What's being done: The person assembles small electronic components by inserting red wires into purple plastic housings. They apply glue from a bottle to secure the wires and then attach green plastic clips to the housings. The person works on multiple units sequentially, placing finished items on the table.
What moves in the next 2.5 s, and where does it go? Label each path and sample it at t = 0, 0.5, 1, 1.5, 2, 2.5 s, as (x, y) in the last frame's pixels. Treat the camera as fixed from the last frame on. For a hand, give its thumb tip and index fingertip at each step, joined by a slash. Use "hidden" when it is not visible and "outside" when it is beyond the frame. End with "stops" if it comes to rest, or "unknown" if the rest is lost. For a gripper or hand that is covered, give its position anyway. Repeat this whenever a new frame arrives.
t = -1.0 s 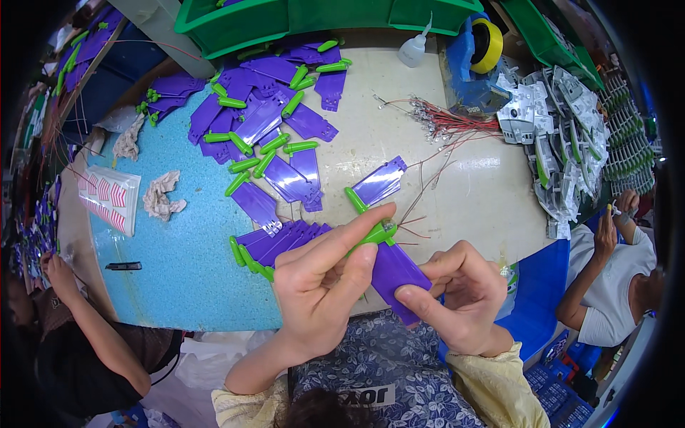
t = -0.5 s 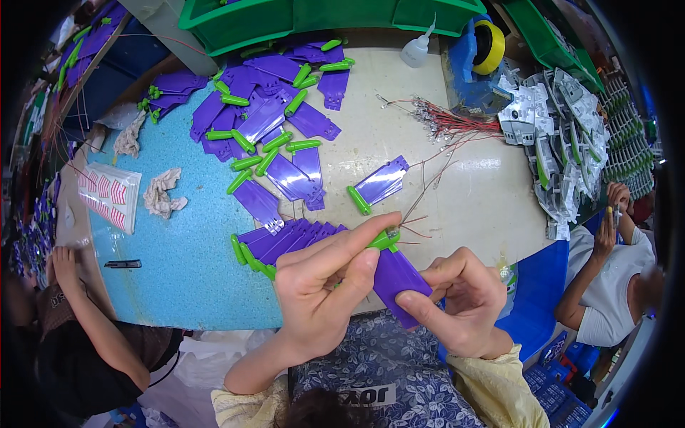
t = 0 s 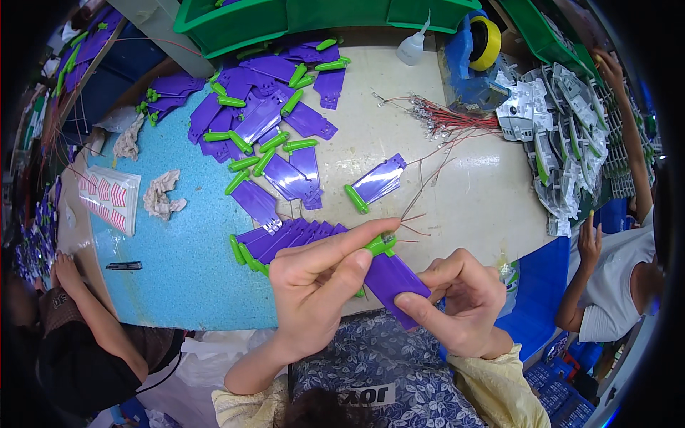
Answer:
purple plastic housing with green clip: (393, 277) (395, 280) (245, 271) (179, 320) stops
black tweezers: (124, 265) (124, 265) (124, 265) (124, 262) (214, 303) hidden
left hand: (360, 253)/(379, 215) (369, 262)/(387, 220) (248, 299)/(244, 276) (180, 330)/(176, 308) (180, 316)/(175, 300) (181, 316)/(178, 299)
right hand: (400, 298)/(415, 285) (403, 299)/(420, 287) (274, 233)/(251, 202) (133, 254)/(126, 250) (224, 305)/(205, 295) (217, 314)/(207, 309)

